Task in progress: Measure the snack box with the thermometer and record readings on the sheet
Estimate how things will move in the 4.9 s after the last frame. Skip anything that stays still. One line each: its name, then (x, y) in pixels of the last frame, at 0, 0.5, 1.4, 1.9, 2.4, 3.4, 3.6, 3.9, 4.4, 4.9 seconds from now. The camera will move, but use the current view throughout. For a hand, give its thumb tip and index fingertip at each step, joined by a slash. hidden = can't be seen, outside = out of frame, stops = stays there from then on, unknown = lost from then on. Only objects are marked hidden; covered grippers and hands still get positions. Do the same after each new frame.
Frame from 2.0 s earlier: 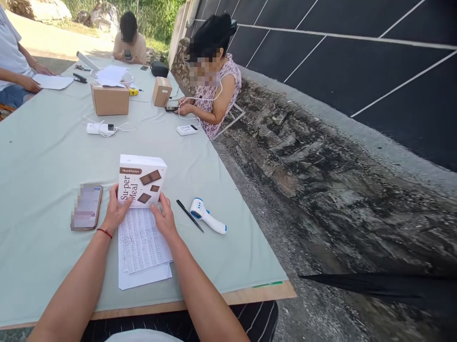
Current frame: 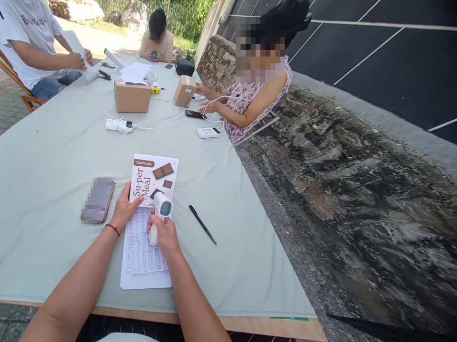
white and blue infrared thermometer: (161, 214) (160, 216) (172, 227) (214, 219) (223, 220) (227, 226) stops
black pen: (202, 224) (202, 224) (202, 224) (202, 224) (202, 224) (231, 228) (236, 226) (239, 226) (246, 236) (245, 237)
right hand: (151, 214)/(150, 213) (150, 218)/(150, 213) (166, 229)/(162, 236) (206, 227)/(222, 222) (214, 227)/(214, 222) (218, 230)/(217, 231) (224, 232)/(216, 237) (224, 233)/(217, 230) stops

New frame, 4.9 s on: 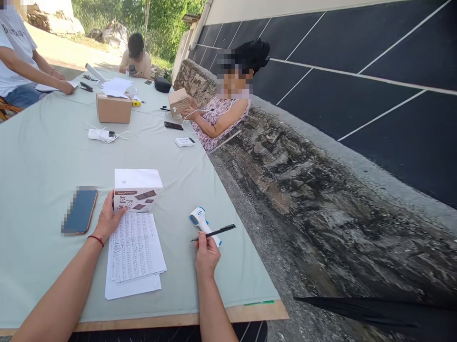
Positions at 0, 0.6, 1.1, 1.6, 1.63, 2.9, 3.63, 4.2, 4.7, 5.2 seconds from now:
black pen: (214, 233) (191, 244) (183, 244) (181, 245) (182, 245) (182, 246) (182, 246) (182, 246) (186, 249) (184, 250)
left hand: (126, 206)/(118, 190) (134, 217)/(107, 188) (136, 225)/(110, 190) (151, 243)/(154, 223) (154, 249)/(157, 227) (144, 299)/(156, 238) (139, 297)/(156, 239) (159, 273)/(153, 237) (149, 244)/(147, 235) (157, 248)/(157, 227)
right hand: (202, 231)/(197, 234) (176, 232)/(177, 233) (164, 235)/(165, 238) (167, 232)/(165, 230) (167, 232)/(165, 230) (167, 233)/(165, 231) (167, 233)/(165, 231) (167, 233)/(165, 232) (166, 239)/(166, 239) (166, 239)/(167, 239)

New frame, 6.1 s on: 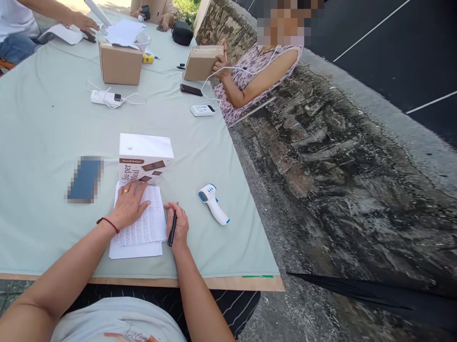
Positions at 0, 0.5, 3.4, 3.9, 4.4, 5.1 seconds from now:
black pen: (173, 226) (175, 227) (175, 216) (174, 212) (177, 217) (177, 216)
right hand: (172, 209)/(167, 205) (169, 210)/(165, 206) (159, 210)/(156, 212) stops

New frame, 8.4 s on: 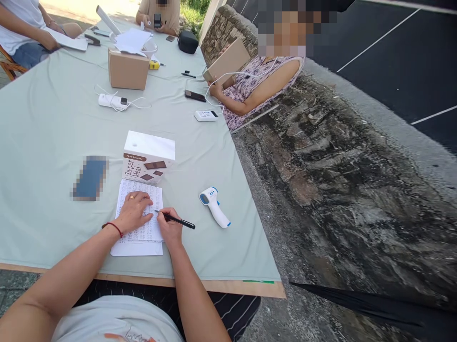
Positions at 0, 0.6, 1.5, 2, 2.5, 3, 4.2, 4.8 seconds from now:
white and blue infrared thermometer: (214, 206) (214, 206) (214, 206) (214, 206) (214, 206) (214, 206) (214, 206) (205, 200)
black pen: (175, 219) (177, 220) (177, 219) (177, 219) (180, 219) (184, 217) (169, 196) (168, 199)
left hand: (150, 214)/(151, 206) (150, 213)/(152, 206) (150, 213)/(152, 206) (150, 213)/(152, 207) (137, 195)/(136, 190) (133, 174)/(130, 159) (132, 167)/(128, 159) (133, 169)/(131, 162)
right hand: (160, 213)/(159, 215) (161, 213)/(160, 215) (162, 213)/(161, 215) (162, 213)/(161, 214) (164, 208)/(162, 209) (167, 203)/(165, 199) (169, 204)/(168, 202) (199, 205)/(204, 204)

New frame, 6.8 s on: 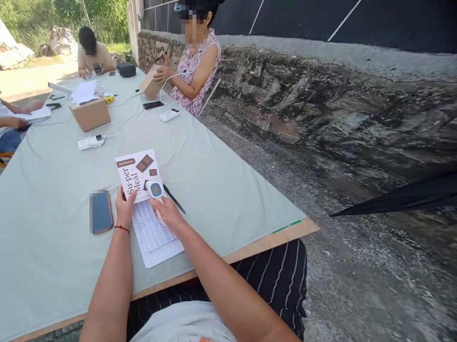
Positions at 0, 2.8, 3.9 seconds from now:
white and blue infrared thermometer: (156, 196) (180, 195) (215, 199)
right hand: (149, 198)/(155, 207) (175, 201)/(176, 201) (184, 205)/(183, 206)

